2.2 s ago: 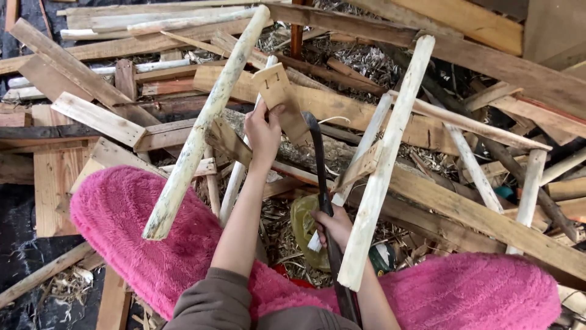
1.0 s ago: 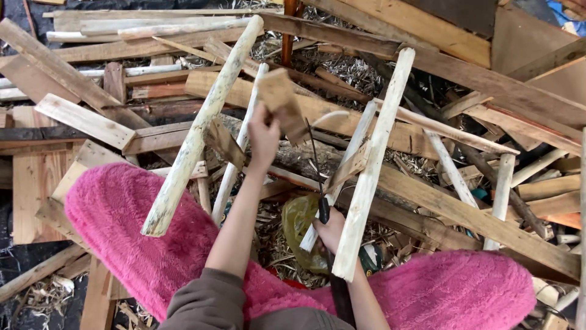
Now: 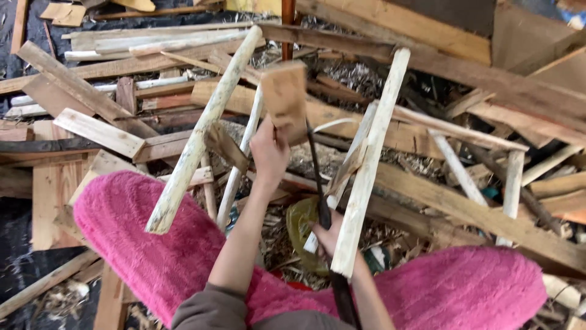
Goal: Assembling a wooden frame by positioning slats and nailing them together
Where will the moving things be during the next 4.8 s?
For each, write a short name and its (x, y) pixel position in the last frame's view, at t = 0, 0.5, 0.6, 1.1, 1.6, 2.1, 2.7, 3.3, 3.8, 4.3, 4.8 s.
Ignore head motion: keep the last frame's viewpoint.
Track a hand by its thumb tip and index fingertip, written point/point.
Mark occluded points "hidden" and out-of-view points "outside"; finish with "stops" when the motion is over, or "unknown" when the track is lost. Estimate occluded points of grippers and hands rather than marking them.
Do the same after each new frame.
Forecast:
short pale wooden slat with nails: (286, 103) (284, 113) (285, 113) (293, 112) (283, 133) (287, 153) (301, 246) (391, 204) (418, 141) (417, 137) (418, 142)
dark long-handled billhook: (324, 213) (324, 210) (326, 210) (329, 216) (333, 236) (360, 274) (431, 323) (434, 276) (411, 236) (410, 227) (419, 220)
left hand: (280, 130)/(286, 114) (283, 130)/(286, 120) (286, 129)/(285, 121) (289, 132)/(291, 122) (283, 148)/(278, 137) (290, 162)/(288, 156) (302, 241)/(306, 239) (386, 203)/(387, 199) (396, 156)/(398, 147) (395, 154)/(400, 140) (397, 154)/(401, 141)
right hand: (311, 221)/(317, 229) (313, 218)/(317, 221) (317, 218)/(321, 220) (320, 223)/(326, 224) (325, 272)/(321, 263) (350, 320)/(343, 308) outside (424, 274)/(448, 247) (403, 237)/(417, 221) (402, 233)/(410, 225) (407, 227)/(416, 217)

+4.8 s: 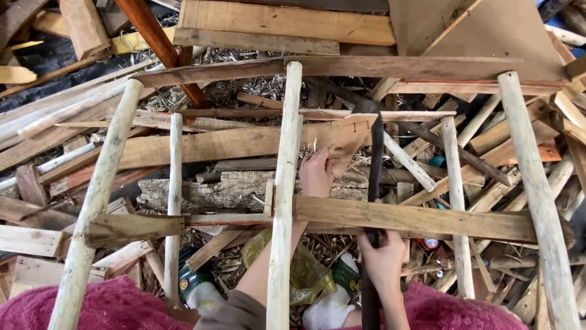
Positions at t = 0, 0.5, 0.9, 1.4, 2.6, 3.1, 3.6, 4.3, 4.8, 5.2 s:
short pale wooden slat with nails: (348, 144) (344, 145) (351, 147) (342, 143) (308, 277) outside (142, 286) (180, 235) (193, 235) (175, 223)
dark long-handled billhook: (372, 225) (354, 236) (364, 226) (363, 236) (359, 257) (346, 226) stops
left hand: (332, 162)/(330, 148) (332, 159)/(337, 154) (331, 165)/(334, 149) (328, 162)/(331, 152) (307, 267)/(310, 257) outside (161, 310)/(161, 306) (124, 312)/(158, 211) (182, 246)/(189, 232) (147, 231)/(157, 205)
right hand: (361, 237)/(368, 222) (346, 245)/(354, 228) (351, 236)/(357, 231) (355, 241)/(365, 226) (358, 228)/(362, 219) (403, 236)/(400, 229) (300, 270)/(288, 221) (246, 269)/(234, 212) (242, 247)/(240, 226) (242, 254)/(223, 199)

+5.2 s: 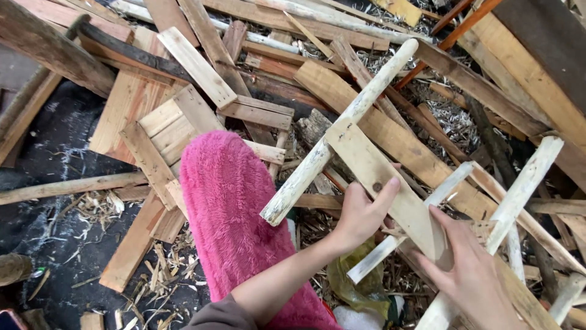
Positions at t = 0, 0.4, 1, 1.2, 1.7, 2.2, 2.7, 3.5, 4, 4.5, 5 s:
short pale wooden slat with nails: (389, 191) (396, 192) (382, 186) (379, 179) (373, 187) (365, 190) (369, 194) (374, 205) (371, 219) (382, 224) (387, 226)
left hand: (397, 186)/(403, 170) (410, 203)/(409, 175) (391, 194)/(381, 180) (379, 187)/(372, 173) (374, 196)/(369, 178) (370, 185)/(385, 180) (369, 186)/(376, 197) (314, 161)/(325, 135) (306, 165)/(324, 145) (312, 177)/(322, 144) (326, 188)/(332, 148)
right hand: (414, 258)/(433, 208) (434, 257)/(436, 207) (426, 250)/(422, 213) (419, 248)/(412, 218) (416, 258)/(414, 215) (408, 255)/(415, 219) (408, 257)/(416, 218) (395, 272)/(405, 225) (481, 297)/(491, 279) (422, 310)/(466, 274) (413, 303)/(464, 273)

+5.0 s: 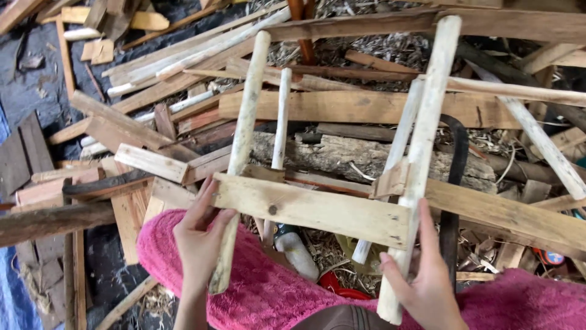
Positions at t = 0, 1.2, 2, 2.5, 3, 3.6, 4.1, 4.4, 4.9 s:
short pale wooden slat with nails: (309, 209) (303, 204) (327, 196) (297, 208) (320, 213) (326, 214) (331, 220) stops
left hand: (235, 214)/(213, 181) (203, 205)/(194, 180) (186, 220)/(190, 195) (198, 213)/(200, 189) (230, 231)/(209, 196) (328, 221)/(363, 199) (331, 219)/(367, 201) (338, 221)/(372, 202) (371, 250)/(377, 200)
right hand: (384, 261)/(423, 198) (406, 241)/(411, 193) (456, 226)/(454, 175) (394, 252)/(414, 197) (400, 260)/(421, 205) (414, 257)/(414, 210) (421, 245)/(406, 230) (415, 240)/(405, 232) (420, 236)/(414, 231)

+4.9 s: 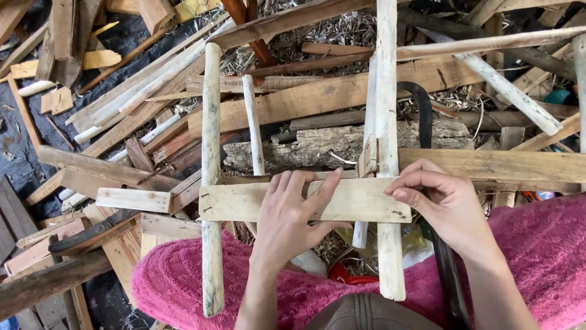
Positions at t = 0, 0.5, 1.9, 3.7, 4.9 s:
short pale wooden slat with nails: (305, 201) (305, 199) (308, 203) (190, 212) (309, 258)
left hand: (349, 221)/(341, 171) (348, 220)/(341, 170) (351, 221)/(336, 173) (145, 222)/(156, 183) (314, 250)/(326, 244)
right hand: (394, 196)/(389, 192) (395, 193)/(389, 189) (387, 217)/(397, 199) (511, 301)/(528, 313) (519, 203)/(519, 200)

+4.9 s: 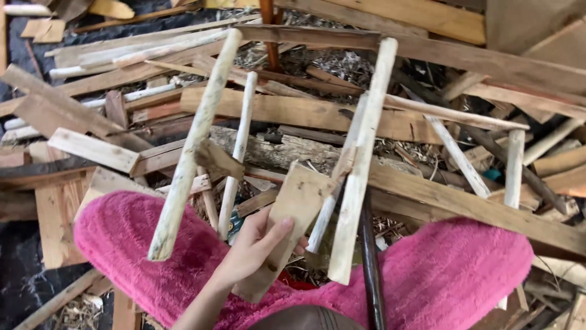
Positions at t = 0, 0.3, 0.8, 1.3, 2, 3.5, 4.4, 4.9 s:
short pale wooden slat with nails: (282, 231) (294, 214) (296, 241) (298, 231) (284, 271) (344, 198) (285, 182) (273, 182)
claw hammer: hidden hidden (496, 301) (486, 290) (490, 306) (465, 268) (473, 272) hidden
left hand: (291, 223)/(299, 223) (288, 227)/(289, 224) (300, 244)/(295, 239) (294, 239)/(291, 237) (298, 239)/(311, 251) (292, 235)/(312, 146) (326, 202)/(328, 155) (316, 204)/(312, 155)
right hand: (441, 251)/(441, 250) (484, 269)/(478, 262) (521, 303)/(500, 283) (467, 324)/(468, 295) (454, 311)/(452, 285) (438, 268)/(434, 265) (449, 280)/(442, 275) unknown

